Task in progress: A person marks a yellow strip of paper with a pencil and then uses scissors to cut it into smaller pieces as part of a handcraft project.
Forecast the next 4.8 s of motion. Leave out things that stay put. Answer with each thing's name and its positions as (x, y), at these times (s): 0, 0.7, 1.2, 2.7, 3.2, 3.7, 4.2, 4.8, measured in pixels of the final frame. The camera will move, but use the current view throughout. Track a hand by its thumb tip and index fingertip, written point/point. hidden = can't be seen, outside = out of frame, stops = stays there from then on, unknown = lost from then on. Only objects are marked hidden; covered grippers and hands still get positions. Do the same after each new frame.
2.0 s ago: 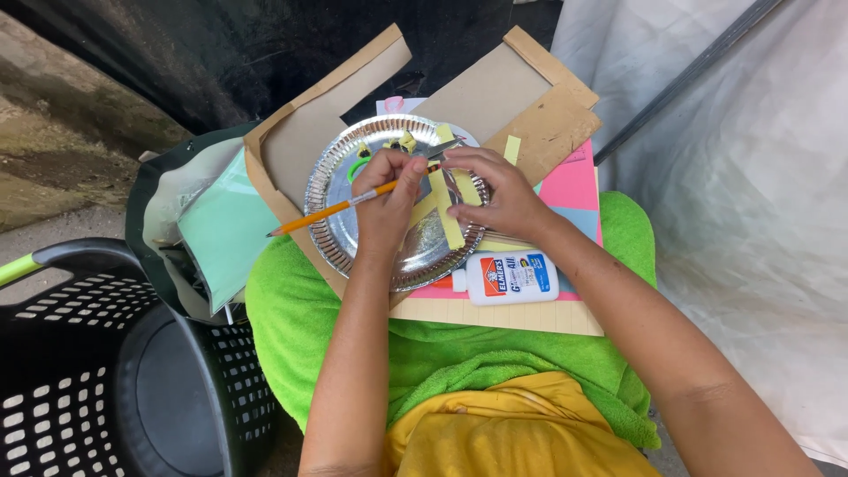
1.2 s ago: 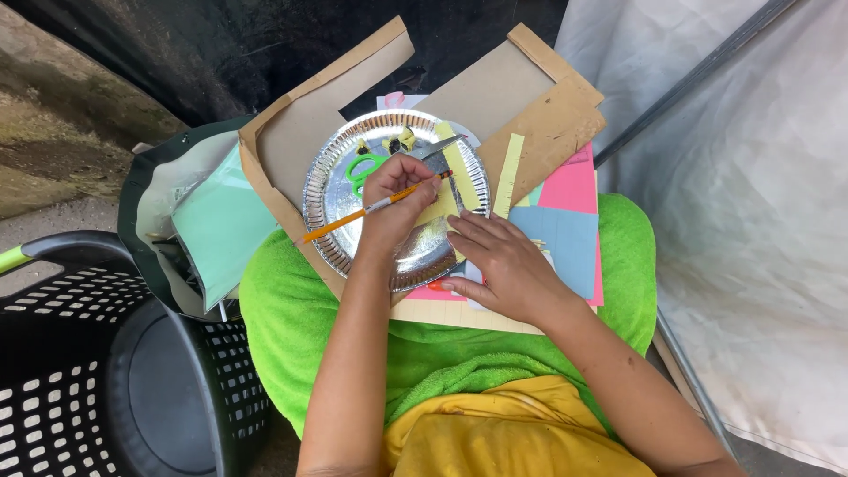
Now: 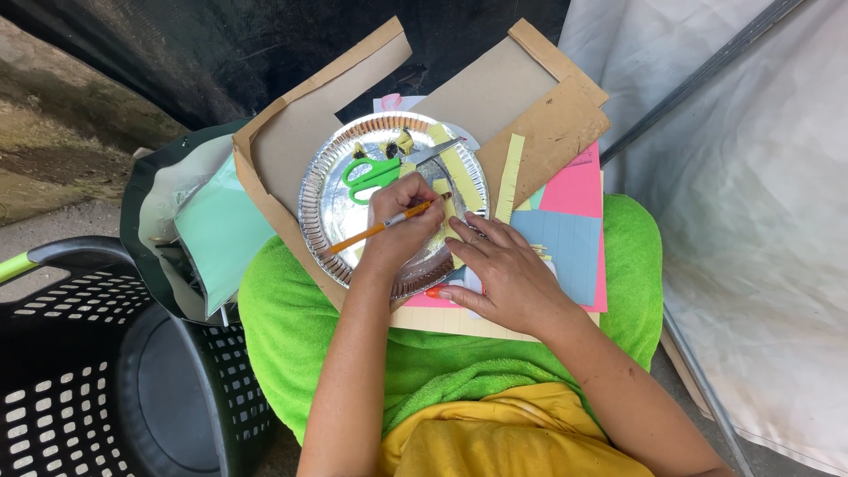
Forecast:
left hand: (439, 204)/(436, 205) (437, 204)/(434, 206) (434, 192)/(434, 192) (430, 191)/(433, 186) (429, 188)/(433, 184) (431, 194)/(430, 189) stops

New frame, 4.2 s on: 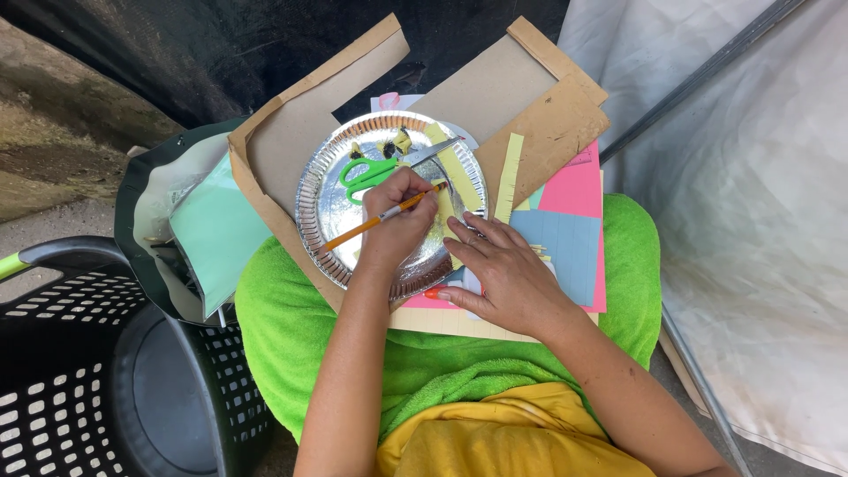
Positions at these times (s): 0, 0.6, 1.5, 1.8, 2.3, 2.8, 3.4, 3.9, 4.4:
orange pencil: (380, 219) (384, 217) (385, 219) (386, 219) (383, 220) (382, 222) (369, 202) (373, 202) (377, 209)
left hand: (430, 196)/(432, 193) (430, 193)/(433, 192) (429, 192)/(434, 188) (429, 192)/(434, 189) (430, 195)/(434, 194) (432, 200)/(434, 196) (434, 187)/(430, 194) (438, 192)/(433, 201) (437, 181)/(433, 189)

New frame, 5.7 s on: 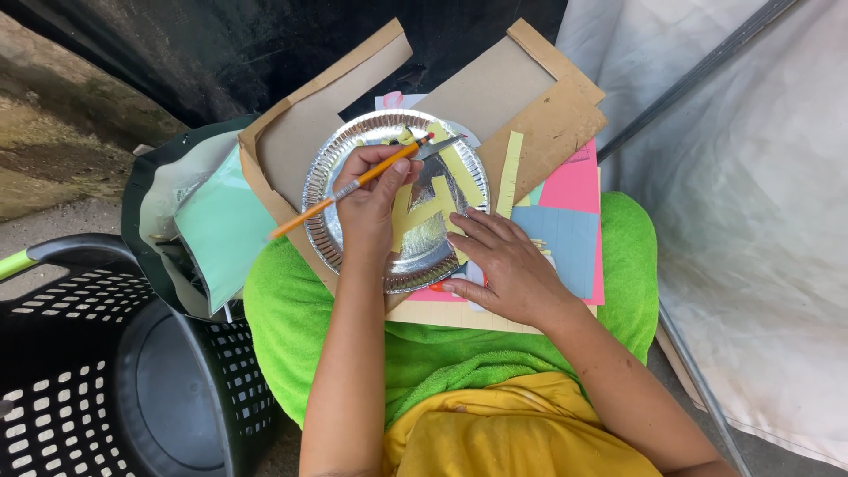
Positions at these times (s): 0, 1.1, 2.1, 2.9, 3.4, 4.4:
orange pencil: (351, 187) (436, 181) (419, 190) stops
green-handled scissors: (411, 158) (411, 158) (388, 148) (576, 220) (510, 214) (459, 135)
fringed yellow paper strip: (510, 174) (510, 174) (522, 185) (511, 125) (571, 106) (535, 170)
left hand: (404, 161)/(398, 152) (413, 210)/(397, 213) (356, 168)/(369, 159) (530, 266)/(530, 225) (503, 268)/(512, 216) (490, 211)/(480, 158)
right hand: (445, 286)/(448, 240) (518, 217)/(536, 178) (530, 217)/(522, 207) (537, 158)/(545, 131) (557, 153)/(626, 107) (594, 156)/(545, 149)

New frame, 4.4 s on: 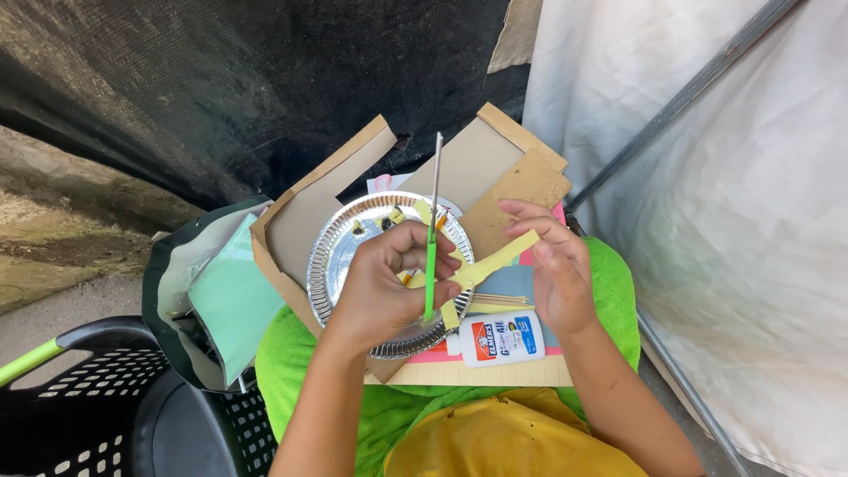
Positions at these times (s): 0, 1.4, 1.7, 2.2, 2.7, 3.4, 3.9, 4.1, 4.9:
green-handled scissors: (432, 236) (468, 286) stops
fringed yellow paper strip: (493, 261) (441, 217) (442, 216) (441, 220) (439, 221) stops
left hand: (463, 290)/(452, 249) (486, 331)/(467, 286) (485, 331)/(464, 285) (479, 326)/(453, 280) (482, 327)/(454, 282) (482, 329)/(458, 285) (485, 326)/(463, 290) stops
right hand: (540, 244)/(505, 234) (487, 227)/(477, 229) (490, 228)/(477, 228) (493, 230)/(482, 233) (492, 230)/(480, 237) (496, 228)/(484, 235) (495, 227)/(480, 234) (493, 233)/(483, 227) (497, 231)/(495, 231)

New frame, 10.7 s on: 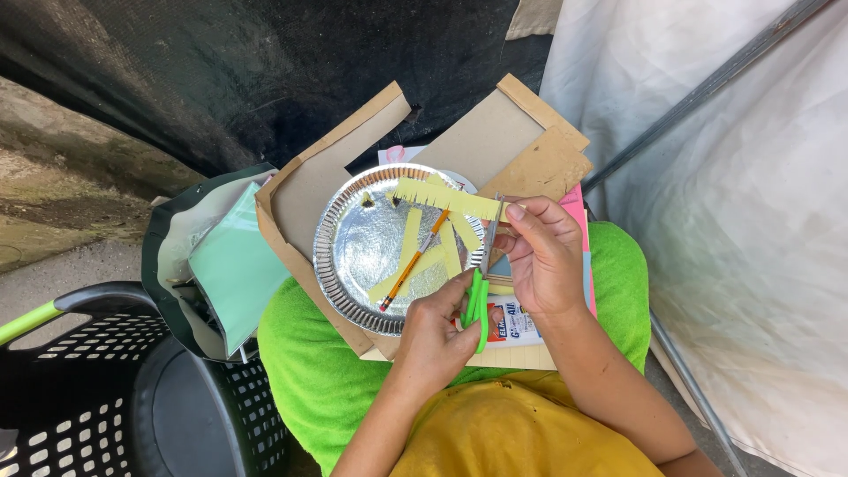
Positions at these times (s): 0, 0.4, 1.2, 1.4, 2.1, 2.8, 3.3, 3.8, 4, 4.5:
green-handled scissors: (481, 272) (481, 274) (480, 272) (480, 272) (480, 272) (473, 289) (402, 287) (397, 212) (386, 197) (401, 190)
fringed yellow paper strip: (458, 200) (461, 201) (459, 201) (459, 201) (459, 202) (481, 188) (491, 179) (464, 194) (459, 195) (452, 206)
left hand: (495, 319)/(482, 273) (495, 323)/(476, 274) (495, 319)/(478, 274) (491, 319)/(478, 274) (493, 320)/(476, 272) (494, 341)/(472, 279) (451, 313)/(419, 276) (471, 238)/(428, 205) (464, 217)/(421, 191) (474, 220)/(433, 190)
right hand: (518, 211)/(516, 213) (518, 212)/(517, 212) (517, 213)/(516, 212) (518, 213)/(517, 212) (516, 214)/(514, 214) (533, 205)/(533, 201) (523, 213)/(534, 199) (516, 221)/(516, 216) (508, 226)/(506, 222) (490, 242)/(510, 210)

